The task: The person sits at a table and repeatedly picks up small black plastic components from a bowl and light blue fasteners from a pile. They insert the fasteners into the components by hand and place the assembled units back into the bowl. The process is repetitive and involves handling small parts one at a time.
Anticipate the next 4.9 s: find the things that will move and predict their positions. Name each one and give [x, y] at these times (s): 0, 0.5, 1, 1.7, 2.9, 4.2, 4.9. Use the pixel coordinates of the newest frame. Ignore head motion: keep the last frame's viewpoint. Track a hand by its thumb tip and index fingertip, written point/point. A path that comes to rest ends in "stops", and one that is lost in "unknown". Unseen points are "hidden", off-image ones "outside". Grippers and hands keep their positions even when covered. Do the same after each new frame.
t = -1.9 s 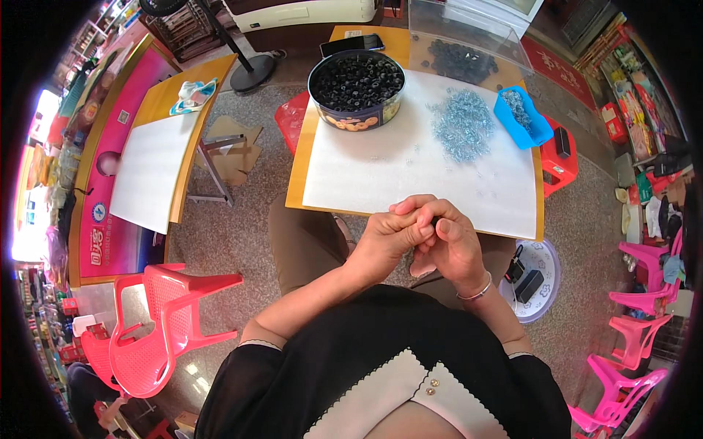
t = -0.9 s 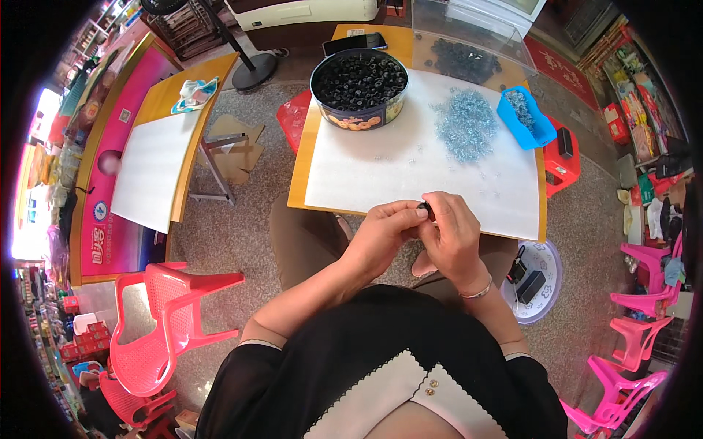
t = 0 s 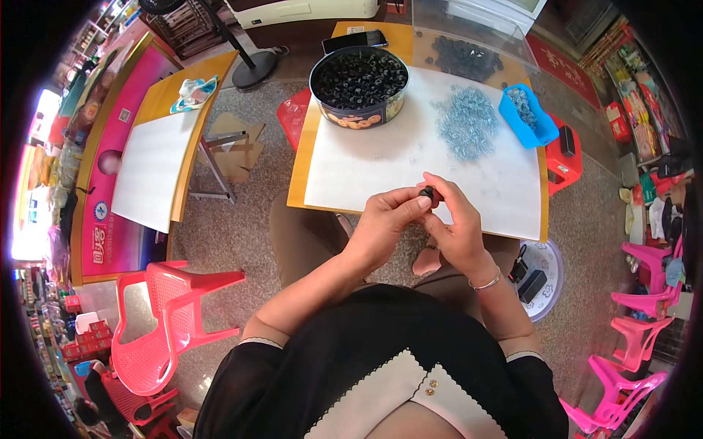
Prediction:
small black plastic component: [427, 194] [443, 150] hidden hidden hidden hidden hidden
small black plastic component: hidden hidden hidden hidden [419, 186] [385, 201] [393, 197]
left hand: [425, 198]/[433, 198] [420, 185]/[427, 178] [383, 187]/[391, 188] [371, 80]/[370, 76] [408, 186]/[419, 183] [379, 202]/[386, 198] [388, 197]/[395, 190]
right hand: [427, 211]/[428, 177] [446, 159]/[446, 139] [492, 40]/[498, 32] [426, 199]/[422, 194] [427, 194]/[427, 178] [419, 160]/[417, 154] [407, 198]/[400, 191]

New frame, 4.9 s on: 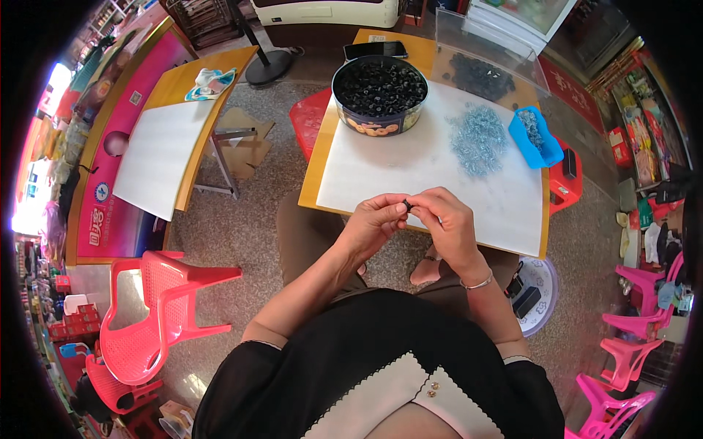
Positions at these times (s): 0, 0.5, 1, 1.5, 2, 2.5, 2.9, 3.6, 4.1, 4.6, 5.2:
small black plastic component: [406, 205] [408, 212] [399, 199] [398, 194] [387, 175] [419, 199] [419, 210] [417, 216] [418, 218] [416, 221] [427, 216]
small black plastic cap: hidden hidden hidden hidden [405, 139] [428, 201] [424, 212] hidden hidden hidden hidden
left hand: [401, 205]/[407, 199] [401, 212]/[410, 206] [392, 199]/[399, 195] [392, 194]/[399, 190] [378, 176]/[387, 170] [412, 200]/[421, 191] [414, 211]/[420, 203] [411, 216]/[417, 206] [415, 216]/[408, 186] [413, 219]/[413, 189] [419, 210]/[426, 210]
right hand: [421, 207]/[415, 200] [419, 209]/[414, 199] [395, 109]/[397, 109] [394, 95]/[391, 95] [410, 136]/[400, 132] [436, 202]/[432, 197] [434, 211]/[431, 211] [430, 225]/[426, 215] [427, 230]/[415, 209] [421, 230]/[416, 212] [430, 226]/[422, 202]

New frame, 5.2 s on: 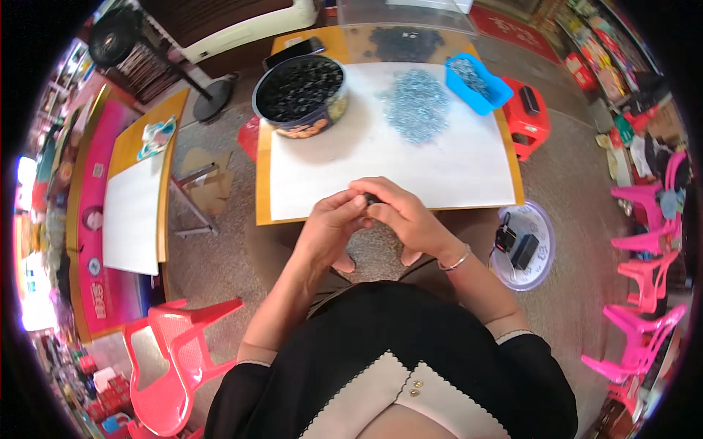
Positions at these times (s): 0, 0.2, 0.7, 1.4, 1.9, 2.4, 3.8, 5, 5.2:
small black plastic component: [370, 200] [371, 200] [378, 211] [375, 205] [376, 212] [376, 210] [368, 51] hidden hidden
left hand: [361, 196]/[371, 193] [363, 198]/[374, 196] [372, 210]/[383, 210] [362, 203]/[379, 204] [366, 209]/[383, 212] [369, 209]/[384, 210] [333, 189]/[345, 187] [326, 184]/[335, 184] [325, 185]/[334, 185]
right hand: [374, 208]/[359, 187] [373, 210]/[358, 193] [378, 218]/[365, 200] [384, 209]/[361, 198] [373, 217]/[357, 211] [373, 214]/[361, 209] [376, 47]/[369, 43] [322, 68]/[317, 66] [335, 73]/[333, 73]

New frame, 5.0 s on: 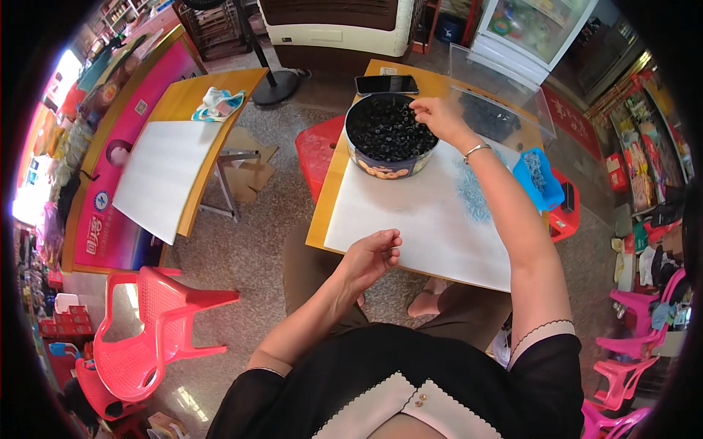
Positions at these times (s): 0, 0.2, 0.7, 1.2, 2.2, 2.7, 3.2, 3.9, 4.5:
small black plastic component: hidden hidden hidden [400, 120] [426, 247] [396, 244] [403, 239] [410, 247] [399, 237]
left hand: [390, 231]/[397, 234] [389, 232]/[396, 235] [392, 233]/[398, 235] [394, 219]/[402, 221] [415, 244]/[426, 247] [391, 247]/[397, 241] [399, 241]/[406, 233] [403, 247]/[412, 243] [392, 236]/[401, 233]
right hand: [417, 116]/[412, 111] [425, 124]/[422, 123] [396, 135]/[387, 127] [405, 121]/[399, 100] [431, 255]/[433, 243] [411, 211]/[410, 205] [415, 241]/[412, 235] [415, 254]/[414, 238] [409, 140]/[411, 139]

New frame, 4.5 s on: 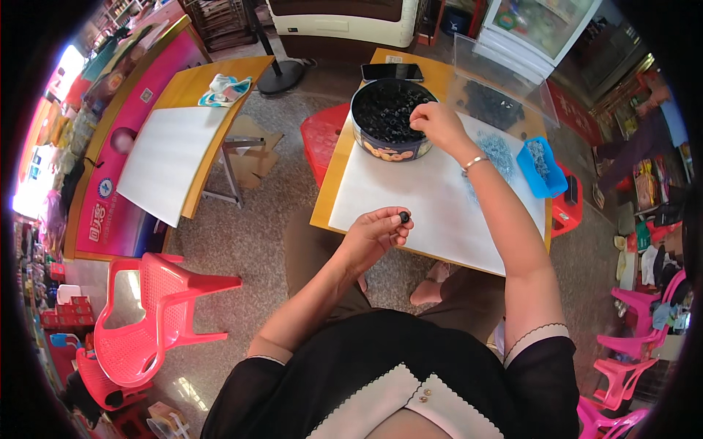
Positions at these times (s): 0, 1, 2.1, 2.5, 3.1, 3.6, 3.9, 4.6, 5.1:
small black plastic component: [404, 217] [409, 196] [432, 227] [433, 229] [432, 238] [429, 246] [431, 249] [439, 248] [490, 149]
small black plastic cap: hidden [431, 187] [437, 231] hidden hidden hidden hidden hidden hidden
left hand: [397, 216]/[406, 213] [403, 198]/[410, 194] [425, 225]/[431, 223] [427, 227]/[432, 224] [428, 235]/[431, 236] [425, 245]/[428, 246] [428, 246]/[430, 246] [432, 243]/[439, 249] [428, 229]/[437, 230]
right hand: [415, 124]/[416, 123] [439, 184]/[432, 178] [444, 232]/[440, 229] [444, 236]/[440, 230] [442, 244]/[433, 228] [434, 254]/[427, 238] [435, 256]/[429, 236] [438, 259]/[437, 241] [488, 158]/[487, 146]

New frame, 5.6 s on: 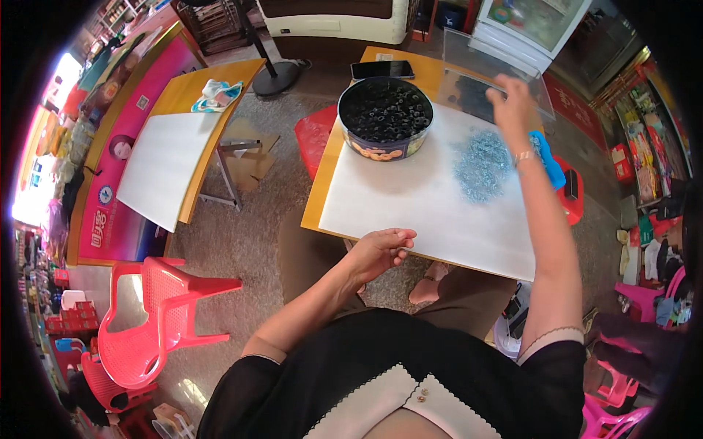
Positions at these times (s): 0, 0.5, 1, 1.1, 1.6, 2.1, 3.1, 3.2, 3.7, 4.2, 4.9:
small black plastic component: hidden hidden [395, 179] [402, 200] [418, 233] [383, 232] [394, 233] [397, 232] [403, 229] [397, 223] [413, 218]
left hand: [404, 234]/[413, 236] [403, 231]/[411, 233] [381, 195]/[392, 196] [391, 198]/[404, 202] [409, 230]/[422, 233] [374, 232]/[387, 235] [388, 229]/[397, 225] [390, 229]/[399, 225] [397, 229]/[405, 227] [390, 222]/[398, 220] [406, 218]/[416, 213]
right hand: [491, 90]/[496, 81] [389, 114]/[386, 112] [403, 185]/[397, 174] [408, 207]/[401, 192] [424, 239]/[421, 226] [405, 209]/[404, 196] [407, 234]/[398, 227] [409, 232]/[401, 224] [415, 154]/[413, 151] [393, 124]/[391, 121] [448, 223]/[439, 213]

